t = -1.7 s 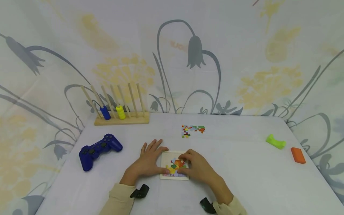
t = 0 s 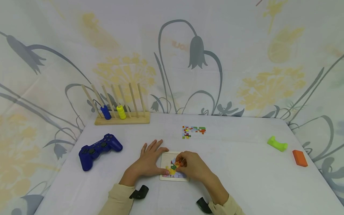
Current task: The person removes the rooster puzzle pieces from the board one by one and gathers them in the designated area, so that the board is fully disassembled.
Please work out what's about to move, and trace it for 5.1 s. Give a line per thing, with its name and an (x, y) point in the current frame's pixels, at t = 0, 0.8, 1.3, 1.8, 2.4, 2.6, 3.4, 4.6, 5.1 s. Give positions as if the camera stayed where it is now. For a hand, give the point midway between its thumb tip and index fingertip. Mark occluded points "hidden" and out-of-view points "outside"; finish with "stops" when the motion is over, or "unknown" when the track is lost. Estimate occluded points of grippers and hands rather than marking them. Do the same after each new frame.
green and yellow center puzzle piece: (175, 165) (175, 165) (176, 164) (189, 150) (196, 138) stops
right hand: (178, 165) (178, 165) (178, 164) (192, 150) (198, 138) (198, 136) (198, 136) (197, 145) (190, 156)

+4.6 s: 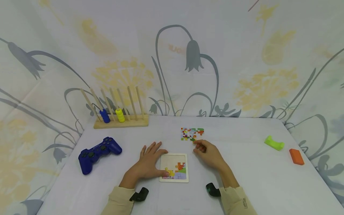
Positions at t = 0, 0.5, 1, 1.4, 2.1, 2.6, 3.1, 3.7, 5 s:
orange rooster-tail puzzle piece: (181, 166) (181, 166) (181, 166) (181, 166) (181, 166) (180, 166) (180, 166) (198, 150) (202, 138)
right hand: (196, 146) (189, 157) (185, 165) (182, 167) (181, 168) (181, 168) (181, 167) (198, 150) (205, 138)

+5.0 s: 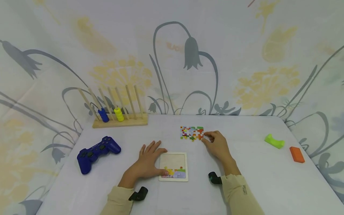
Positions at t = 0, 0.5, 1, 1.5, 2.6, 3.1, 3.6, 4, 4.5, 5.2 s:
pink and yellow corner puzzle piece: (166, 173) (166, 173) (166, 173) (166, 173) (166, 173) (165, 172) (166, 172) (165, 172) (171, 159) (185, 145)
right hand: (204, 136) (204, 136) (205, 136) (203, 139) (167, 171) (167, 172) (167, 172) (167, 172) (173, 158) (186, 145)

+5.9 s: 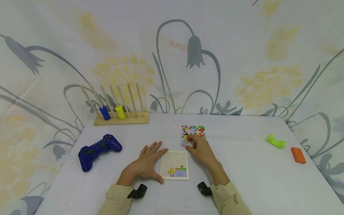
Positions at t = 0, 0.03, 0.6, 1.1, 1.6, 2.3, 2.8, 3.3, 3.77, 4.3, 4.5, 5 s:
right hand: (188, 143) (188, 143) (183, 155) (175, 170) (174, 173) (177, 173) (177, 173) (176, 173) (176, 173) (176, 173) (176, 172) (176, 176)

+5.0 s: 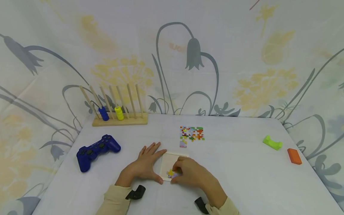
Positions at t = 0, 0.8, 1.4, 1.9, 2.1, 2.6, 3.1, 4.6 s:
yellow and lavender edge puzzle piece: (172, 173) (173, 171) (194, 149) (194, 147) (193, 146) stops
right hand: (174, 176) (176, 171) (197, 149) (197, 148) (197, 147) (196, 146) (196, 146) (183, 173)

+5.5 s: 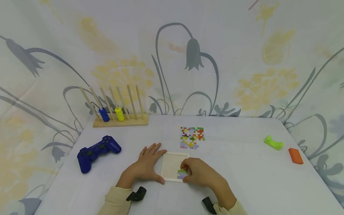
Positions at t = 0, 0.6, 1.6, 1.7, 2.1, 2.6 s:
green and lavender corner puzzle piece: (182, 174) (182, 169) (202, 144) stops
right hand: (183, 175) (184, 167) (205, 144) stops

